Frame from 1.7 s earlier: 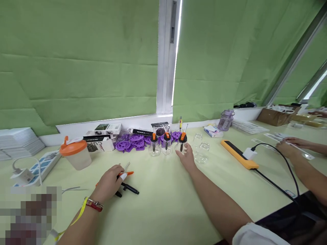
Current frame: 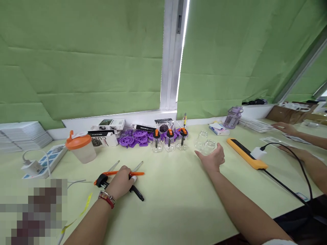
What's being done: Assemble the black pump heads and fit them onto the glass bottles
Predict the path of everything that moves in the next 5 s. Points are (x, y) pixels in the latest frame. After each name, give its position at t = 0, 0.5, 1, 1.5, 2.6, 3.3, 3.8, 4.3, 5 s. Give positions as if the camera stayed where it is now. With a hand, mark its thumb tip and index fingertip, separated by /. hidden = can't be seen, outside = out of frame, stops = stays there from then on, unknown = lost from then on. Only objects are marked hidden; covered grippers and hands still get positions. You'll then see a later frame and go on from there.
black pump head with orange lever: (131, 184) (132, 171) (130, 169) (137, 173) stops
clear glass bottle: (208, 150) (192, 152) (163, 162) (153, 171) (158, 175) (157, 174) (157, 172) stops
left hand: (135, 175)/(132, 178) (135, 165)/(131, 169) (132, 162)/(129, 167) (138, 163)/(140, 169) (138, 165)/(140, 172) (138, 166)/(141, 171) (138, 165)/(143, 168) unknown
right hand: (197, 150)/(216, 143) (186, 158)/(195, 146) (168, 169)/(167, 154) (160, 177)/(156, 163) (160, 191)/(161, 163) (164, 173)/(161, 160) (165, 167)/(162, 155) (166, 170)/(162, 156) (166, 173)/(161, 159)

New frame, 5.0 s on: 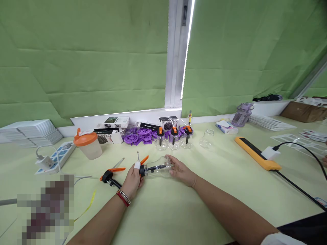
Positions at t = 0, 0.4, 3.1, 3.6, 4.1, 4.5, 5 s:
black pump head with orange lever: (143, 170) (143, 171) hidden (143, 171) (144, 170) (145, 170) (148, 162)
right hand: (170, 171)/(165, 157) (169, 172)/(165, 155) (168, 174)/(166, 156) (168, 168)/(163, 159) (169, 169)/(165, 159) (168, 165)/(164, 158) (156, 182)/(157, 158)

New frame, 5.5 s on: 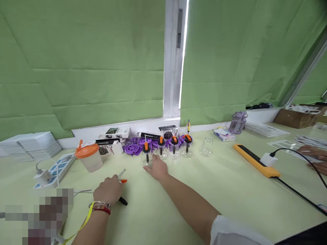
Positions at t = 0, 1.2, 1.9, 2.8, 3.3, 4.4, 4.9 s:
black pump head with orange lever: (115, 192) (139, 186) (137, 178) (148, 180) (148, 182) (147, 179) (146, 179)
clear glass bottle: (206, 147) (209, 146) (175, 167) (165, 178) (167, 180) (166, 178) (164, 177)
left hand: (118, 182)/(117, 184) (141, 195)/(145, 182) (143, 184)/(141, 172) (151, 183)/(153, 173) (152, 185)/(148, 180) (151, 185)/(147, 178) (151, 185)/(146, 178)
right hand: (144, 167)/(152, 154) (203, 151)/(215, 149) (186, 174)/(179, 157) (174, 188)/(166, 167) (174, 191)/(168, 170) (174, 175)/(169, 167) (173, 176)/(169, 166)

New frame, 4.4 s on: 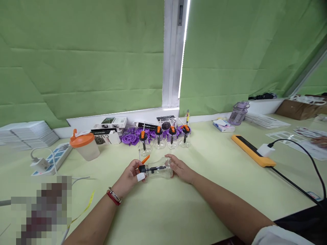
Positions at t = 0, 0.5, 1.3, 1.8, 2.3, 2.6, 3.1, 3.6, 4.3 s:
right hand: (170, 164)/(165, 157) (169, 165)/(165, 156) (169, 162)/(165, 157) (169, 166)/(165, 155) (168, 171)/(165, 153) (169, 165)/(164, 157) (169, 168)/(165, 155) (168, 173)/(165, 154) (168, 168)/(163, 157)

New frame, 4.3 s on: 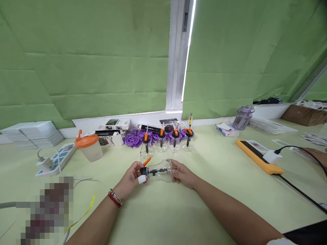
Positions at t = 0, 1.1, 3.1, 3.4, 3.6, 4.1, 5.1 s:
black pump head with orange lever: (144, 171) (144, 172) (125, 144) (127, 142) (127, 142) (125, 160) (140, 166)
clear glass bottle: (161, 170) (162, 170) (127, 153) (130, 152) (130, 152) (130, 173) (141, 191)
left hand: (148, 176)/(143, 170) (149, 178)/(144, 171) (135, 155)/(127, 149) (136, 155)/(130, 148) (136, 157)/(129, 149) (129, 179)/(132, 162) (143, 168)/(142, 156)
right hand: (171, 171)/(166, 160) (170, 170)/(166, 162) (184, 148)/(192, 139) (183, 148)/(190, 140) (183, 149)/(191, 140) (173, 166)/(173, 151) (163, 154)/(165, 160)

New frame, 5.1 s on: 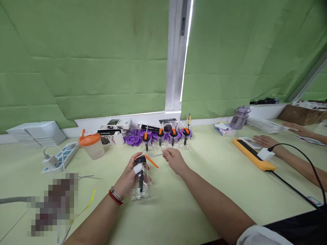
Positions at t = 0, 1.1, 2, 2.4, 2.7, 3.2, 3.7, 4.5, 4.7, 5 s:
black pump head with orange lever: (140, 163) (139, 167) (128, 165) (134, 169) (135, 172) (140, 177) (136, 176) (135, 173) (135, 173) (140, 176)
clear glass bottle: (141, 185) (138, 186) (138, 179) (150, 165) (151, 170) (157, 179) (153, 177) (203, 151) stops
tiny nozzle tip: (163, 154) (161, 161) hidden hidden hidden (158, 163) stops
left hand: (143, 164)/(142, 154) (141, 165)/(142, 164) (129, 162)/(131, 161) (141, 169)/(138, 166) (137, 166)/(136, 172) (142, 167)/(140, 176) (139, 164)/(137, 175) (136, 165)/(136, 173) (136, 164)/(136, 172) (142, 166)/(141, 176)
right hand: (162, 151)/(164, 157) (158, 157)/(160, 163) (159, 162)/(158, 160) (162, 159)/(157, 168) (156, 175)/(157, 165) (165, 183)/(159, 170) (161, 191)/(154, 181) (198, 157)/(206, 150) (198, 157)/(212, 147) (167, 179)/(157, 172)

